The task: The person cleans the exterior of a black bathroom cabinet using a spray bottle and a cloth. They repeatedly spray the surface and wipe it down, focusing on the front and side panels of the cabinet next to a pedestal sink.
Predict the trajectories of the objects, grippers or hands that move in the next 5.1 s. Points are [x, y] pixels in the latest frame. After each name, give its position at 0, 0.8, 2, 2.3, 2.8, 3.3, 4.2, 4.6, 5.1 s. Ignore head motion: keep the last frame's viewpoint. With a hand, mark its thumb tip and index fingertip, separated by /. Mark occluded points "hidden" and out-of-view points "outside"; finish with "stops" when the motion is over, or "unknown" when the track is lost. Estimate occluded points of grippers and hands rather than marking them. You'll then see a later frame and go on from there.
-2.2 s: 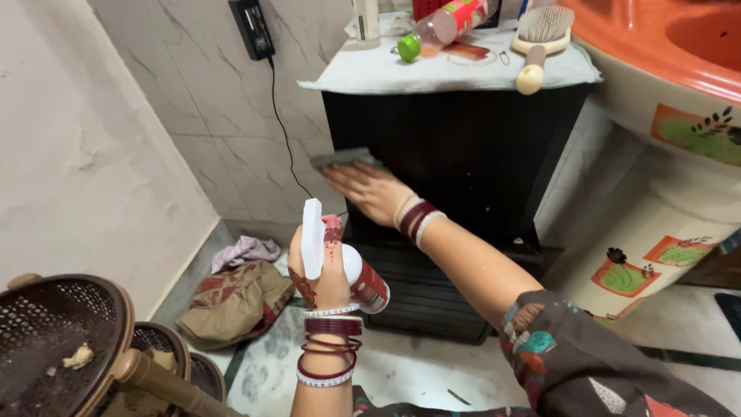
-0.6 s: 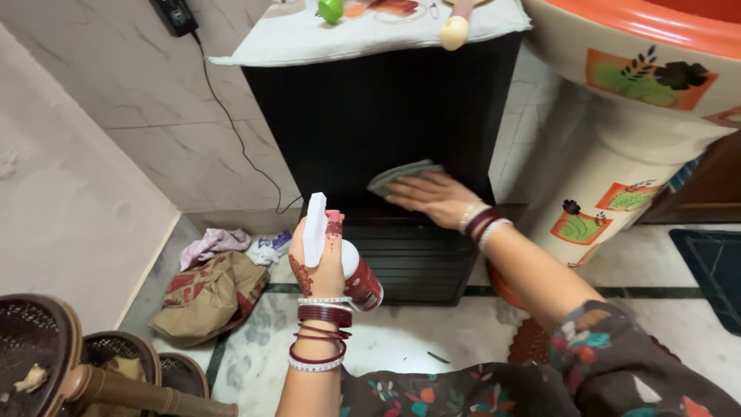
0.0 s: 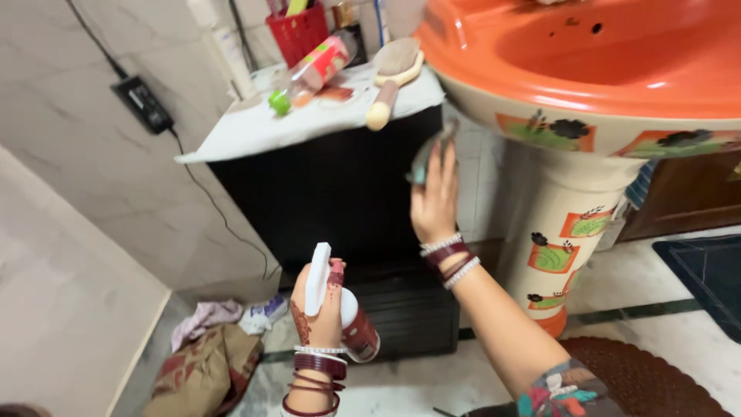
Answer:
red and white spray bottle: [353, 322] [435, 287] [414, 317] [407, 317] [407, 319] [414, 316] [460, 280] [451, 291] [451, 295]
grey-green cleaning cloth: [428, 155] [433, 175] [461, 200] [457, 211] [450, 201] [445, 213] [435, 184] [436, 191] [439, 177]
left hand: [337, 267]/[335, 264] [434, 231]/[425, 219] [435, 273]/[429, 249] [433, 277]/[426, 258] [425, 281]/[421, 253] [424, 278]/[422, 256] [464, 260]/[465, 232] [455, 270]/[454, 230] [454, 275]/[450, 228]
right hand: [419, 183]/[439, 144] [425, 192]/[437, 157] [431, 212]/[442, 209] [427, 215]/[454, 179] [421, 221]/[432, 181] [443, 220]/[448, 199] [452, 193]/[439, 184] [446, 190]/[438, 178] [439, 203]/[433, 195]

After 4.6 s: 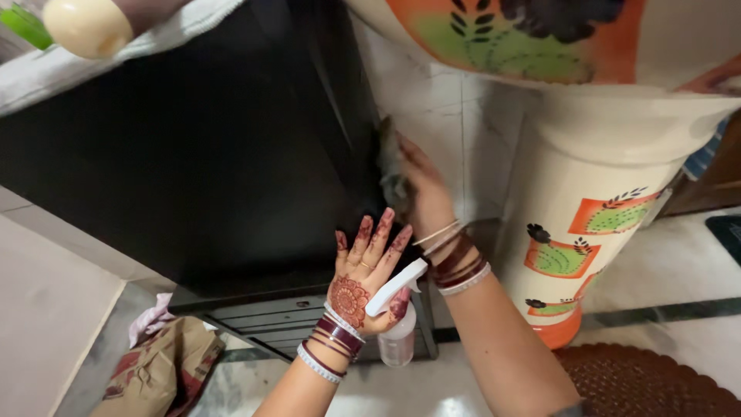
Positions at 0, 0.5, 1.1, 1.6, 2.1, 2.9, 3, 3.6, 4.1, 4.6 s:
red and white spray bottle: [397, 331] [400, 334] [400, 339] [411, 337] [402, 352] [397, 348] [395, 348] [399, 351] [397, 350] [391, 349]
grey-green cleaning cloth: [391, 168] [400, 146] [359, 121] [362, 145] [357, 163] [379, 166] [381, 167] [390, 168] [396, 165] [402, 163]
left hand: [408, 295]/[406, 232] [411, 298]/[403, 229] [408, 295]/[384, 229] [415, 296]/[382, 232] [408, 311]/[378, 243] [409, 313]/[384, 244] stops
right hand: [403, 167]/[396, 148] [400, 185]/[391, 174] [375, 145]/[374, 104] [384, 166]/[374, 121] [371, 182]/[363, 126] [368, 41]/[350, 40] [372, 60]/[355, 64] [396, 184]/[394, 171] [374, 34]/[368, 31] [405, 161]/[405, 158]

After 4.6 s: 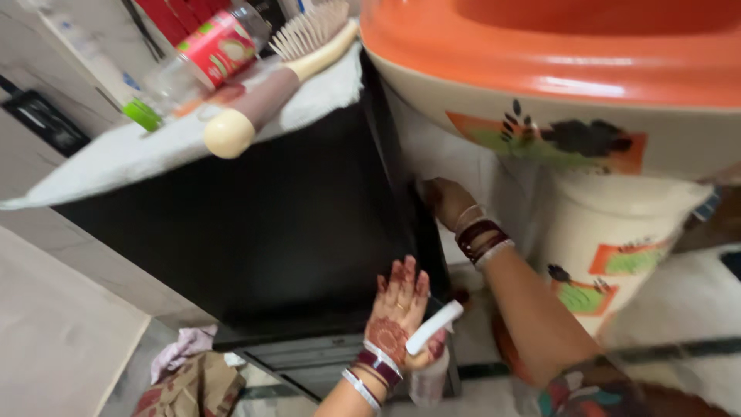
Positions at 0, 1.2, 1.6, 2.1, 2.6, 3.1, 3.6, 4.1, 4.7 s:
red and white spray bottle: [428, 371] [444, 367] [441, 362] [439, 360] [440, 362] [442, 361] [443, 368] stops
grey-green cleaning cloth: [424, 191] [420, 226] [419, 231] [414, 227] [400, 202] [411, 197] [387, 124] [404, 169] [421, 212]
left hand: [440, 337]/[419, 271] [446, 324]/[418, 268] [445, 321]/[421, 268] [446, 318]/[419, 265] [446, 320]/[417, 268] [448, 322]/[418, 268] [449, 330]/[419, 274] [442, 334]/[413, 275] [442, 330]/[416, 268]
right hand: [427, 190]/[426, 186] [430, 244]/[427, 213] [428, 250]/[417, 219] [423, 234]/[414, 191] [418, 215]/[409, 172] [422, 203]/[420, 167] [394, 118]/[388, 95] [387, 109]/[376, 99] [431, 208]/[423, 203]

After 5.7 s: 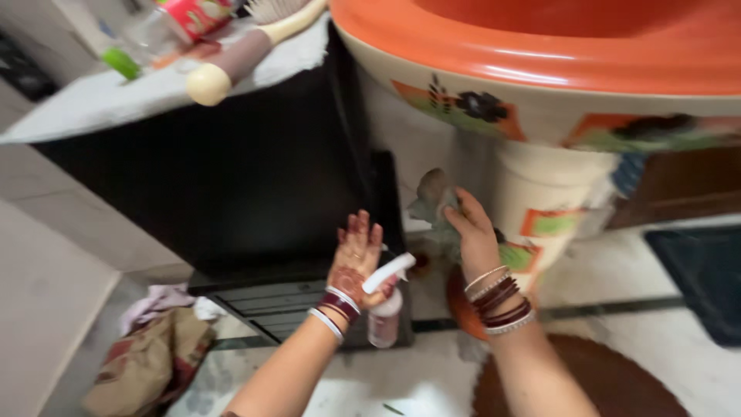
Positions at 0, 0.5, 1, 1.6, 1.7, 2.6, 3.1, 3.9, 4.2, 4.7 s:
red and white spray bottle: [384, 313] [391, 352] [375, 371] [344, 345] [334, 329] [339, 253] [343, 262] [340, 267] [326, 275] [333, 266]
grey-green cleaning cloth: [434, 206] [426, 263] [383, 258] [415, 227] [399, 167] [350, 99] [358, 131] [364, 168] [339, 60] [388, 184]
left hand: [395, 280]/[375, 223] [399, 292]/[390, 244] [372, 264]/[365, 226] [344, 259]/[336, 215] [332, 251]/[319, 208] [339, 172]/[320, 59] [341, 168]/[326, 69] [342, 168]/[323, 65] [331, 161]/[317, 63] [333, 158]/[316, 56]
right hand: [448, 208]/[443, 188] [443, 257]/[456, 234] [381, 245]/[412, 215] [436, 202]/[422, 192] [434, 137]/[392, 152] [353, 145]/[360, 95] [368, 124]/[364, 101] [374, 174]/[370, 131] [349, 92]/[350, 47] [393, 185]/[400, 154]

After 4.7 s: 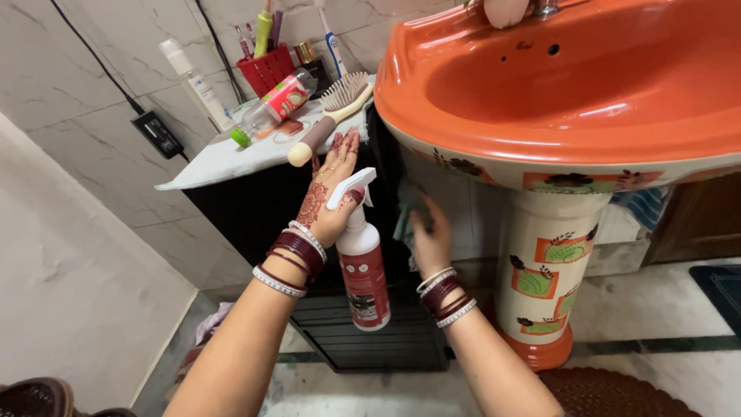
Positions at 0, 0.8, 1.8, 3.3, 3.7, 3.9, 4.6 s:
red and white spray bottle: [362, 264] [350, 269] [298, 249] [276, 256] [208, 281] [201, 281] [217, 216]
grey-green cleaning cloth: [408, 211] [384, 169] [330, 161] [324, 147] [348, 189] [351, 174] [367, 132]
white cabinet cover cloth: [257, 151] [257, 151] [229, 149] [189, 166] [223, 155] [223, 153] [252, 128]
left hand: [362, 193]/[353, 132] [349, 192]/[352, 133] [300, 171]/[300, 131] [254, 185]/[262, 152] [199, 201]/[200, 181] [193, 197]/[194, 180] [203, 131]/[199, 121]
right hand: [411, 211]/[417, 189] [399, 194]/[387, 164] [334, 155]/[321, 137] [331, 143]/[327, 126] [308, 148]/[319, 136] [318, 134]/[333, 129] [351, 84]/[351, 86]

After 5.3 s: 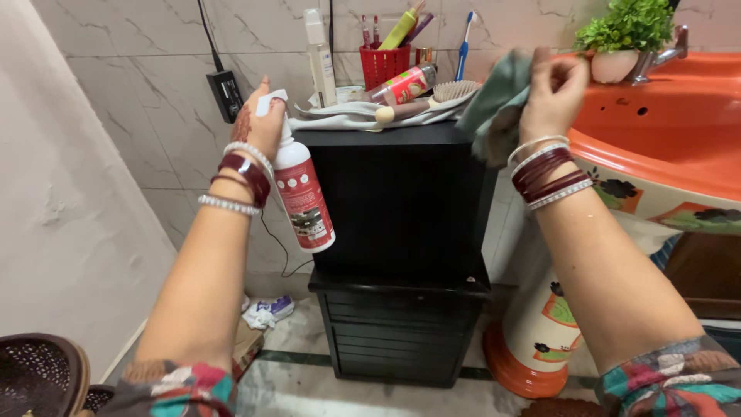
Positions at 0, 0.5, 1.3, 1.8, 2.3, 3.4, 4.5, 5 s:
red and white spray bottle: [301, 188] [308, 232] [274, 242] [290, 249] [330, 275] [295, 279] [294, 310] [302, 319]
grey-green cleaning cloth: [500, 107] [466, 115] [358, 147] [313, 174] [347, 215] [350, 155] [326, 214] [355, 257]
left hand: [280, 100]/[268, 79] [277, 145]/[281, 146] [238, 157]/[243, 157] [255, 174]/[243, 163] [329, 195]/[318, 169] [271, 201]/[267, 197] [274, 239]/[265, 233] [287, 246]/[278, 238]
right hand: [540, 54]/[546, 70] [446, 127]/[457, 120] [297, 153]/[310, 135] [315, 164]/[314, 135] [351, 198]/[344, 183] [312, 167]/[309, 126] [329, 243]/[299, 235] [362, 279]/[342, 278]

